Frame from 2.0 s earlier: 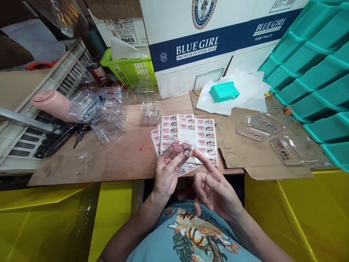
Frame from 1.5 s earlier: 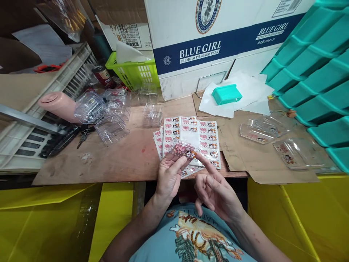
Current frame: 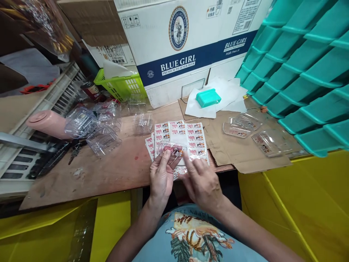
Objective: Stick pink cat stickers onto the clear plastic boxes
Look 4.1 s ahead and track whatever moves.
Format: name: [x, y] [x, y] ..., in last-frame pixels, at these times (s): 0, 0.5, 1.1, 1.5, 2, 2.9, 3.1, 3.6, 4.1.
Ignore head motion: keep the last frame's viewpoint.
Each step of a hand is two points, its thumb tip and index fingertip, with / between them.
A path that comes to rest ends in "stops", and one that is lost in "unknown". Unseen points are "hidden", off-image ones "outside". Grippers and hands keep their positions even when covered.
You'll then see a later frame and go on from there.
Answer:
clear plastic box: [170, 155] [255, 115] [251, 118] stops
clear plastic box: [143, 124] [143, 124] [139, 128] [120, 134] [130, 141] stops
partly used pink cat sticker sheet: [181, 142] [181, 142] [181, 142] [181, 142] [181, 146] [179, 148] [179, 149] [182, 151] [182, 152]
pink cat sticker: [172, 151] [203, 139] [249, 121] stops
pink cat sticker: hidden hidden hidden hidden hidden [174, 123] [172, 126] [184, 119] [178, 127]
left hand: [169, 153]/[167, 152] [169, 147]/[163, 135] [146, 125]/[139, 117] [130, 129]/[129, 121] [159, 139]/[160, 127] [173, 134]/[173, 132] [174, 135]/[174, 132] [181, 136]/[183, 124] [176, 146]/[174, 128]
right hand: [182, 176]/[184, 151] [245, 125]/[262, 107] [167, 141]/[166, 122] unknown

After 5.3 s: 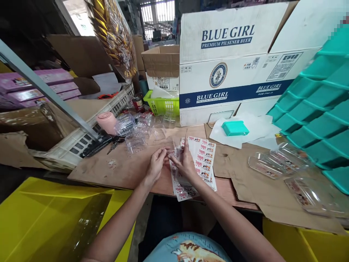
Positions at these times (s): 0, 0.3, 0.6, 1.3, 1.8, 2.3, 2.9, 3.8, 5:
clear plastic box: [173, 154] [176, 155] [179, 155] [186, 161] [186, 162] [186, 162] [187, 161] [304, 157] [313, 153]
pink cat sticker: [186, 138] [189, 134] [193, 152] [190, 161] [189, 162] [190, 163] [189, 160] hidden hidden
left hand: [168, 150]/[168, 148] [170, 148]/[172, 150] [183, 158]/[183, 152] [195, 168]/[193, 160] [194, 168]/[193, 160] [188, 163]/[192, 161] [187, 158]/[191, 159] [162, 137]/[162, 131] [184, 155]/[181, 141]
right hand: [171, 155]/[185, 137] [179, 157]/[188, 136] [209, 166]/[198, 153] [210, 179]/[200, 165] [208, 178]/[199, 166] [205, 177]/[197, 165] [196, 178]/[203, 158] [311, 150]/[324, 150] [190, 146]/[191, 138]

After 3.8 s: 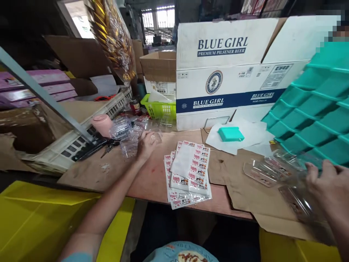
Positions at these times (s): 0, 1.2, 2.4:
clear plastic box: [297, 164] [305, 161] [305, 161]
partly used pink cat sticker sheet: [190, 163] [188, 167] [189, 177]
left hand: [158, 141]/[158, 135] [180, 160]/[177, 145] [185, 154]/[186, 154]
right hand: [304, 158]/[316, 157] [186, 151]/[187, 142] [188, 148]/[187, 152]

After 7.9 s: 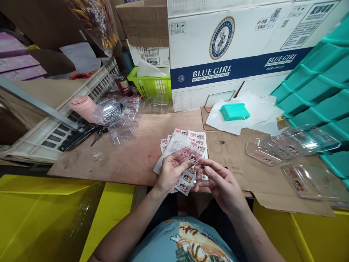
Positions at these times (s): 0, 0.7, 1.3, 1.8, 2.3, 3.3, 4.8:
clear plastic box: [185, 158] [188, 158] [185, 158] [181, 158] [179, 154] [304, 137] [304, 137]
partly used pink cat sticker sheet: [179, 162] [179, 162] [179, 162] [179, 162] [179, 162] [182, 154] [195, 165]
pink cat sticker: hidden hidden hidden hidden hidden [195, 133] [188, 140]
left hand: [195, 161]/[194, 155] [190, 163]/[191, 155] [188, 162]/[188, 155] [179, 152]/[185, 153] [181, 151]/[186, 150] [176, 146]/[174, 142] [185, 144]/[185, 145]
right hand: [206, 169]/[199, 163] [200, 168]/[195, 162] [197, 166]/[192, 160] [196, 165]/[191, 161] [188, 173]/[196, 149] [194, 138]/[204, 122] [190, 141]/[189, 141]

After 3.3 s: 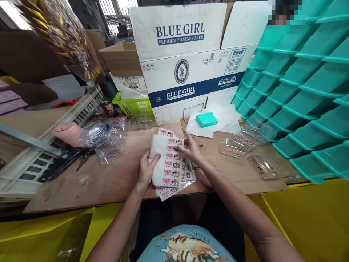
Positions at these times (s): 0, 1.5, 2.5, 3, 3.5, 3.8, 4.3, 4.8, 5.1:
clear plastic box: [110, 151] [110, 151] [110, 151] [110, 151] [110, 151] [110, 151] [108, 148] [140, 166] [131, 167]
partly used pink cat sticker sheet: [167, 162] [179, 169] [169, 177] [170, 176] [170, 161] stops
pink cat sticker: [175, 142] [170, 148] [173, 144] [192, 133] [200, 143] [203, 131] [170, 141] [143, 146] [147, 136]
left hand: [160, 155]/[159, 153] [168, 152]/[169, 153] unknown
right hand: [175, 146]/[182, 131] [171, 149]/[170, 149] [178, 144]/[175, 145] [195, 134]/[195, 133] [191, 158]/[198, 143] [197, 159]/[207, 139] [171, 170]/[176, 147] [147, 173]/[142, 147] [149, 160]/[148, 136]

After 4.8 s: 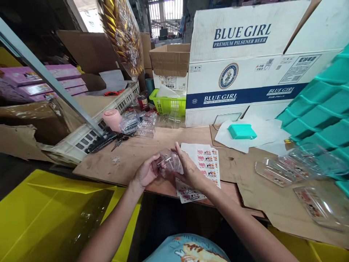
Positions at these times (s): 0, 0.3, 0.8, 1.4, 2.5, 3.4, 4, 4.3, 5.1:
clear plastic box: [170, 162] [160, 161] [164, 158] [187, 163] [189, 163] [309, 140] [274, 128] stops
clear plastic box: hidden [175, 151] [179, 143] [183, 135] stops
partly used pink cat sticker sheet: [200, 164] [200, 164] [200, 164] [200, 164] [200, 164] [200, 164] [202, 165] [210, 165] [209, 168]
pink cat sticker: [177, 143] [180, 134] [185, 146] [192, 164] [192, 166] [310, 142] hidden hidden hidden
left hand: [160, 156]/[161, 159] [155, 156]/[156, 158] [164, 159]/[167, 157] [194, 170]/[195, 165] [185, 161]/[193, 165] [209, 169]/[207, 157] [201, 175]/[206, 166] [202, 150]/[196, 145] [199, 153]/[199, 152]
right hand: [174, 171]/[177, 144] [177, 159]/[182, 135] unknown

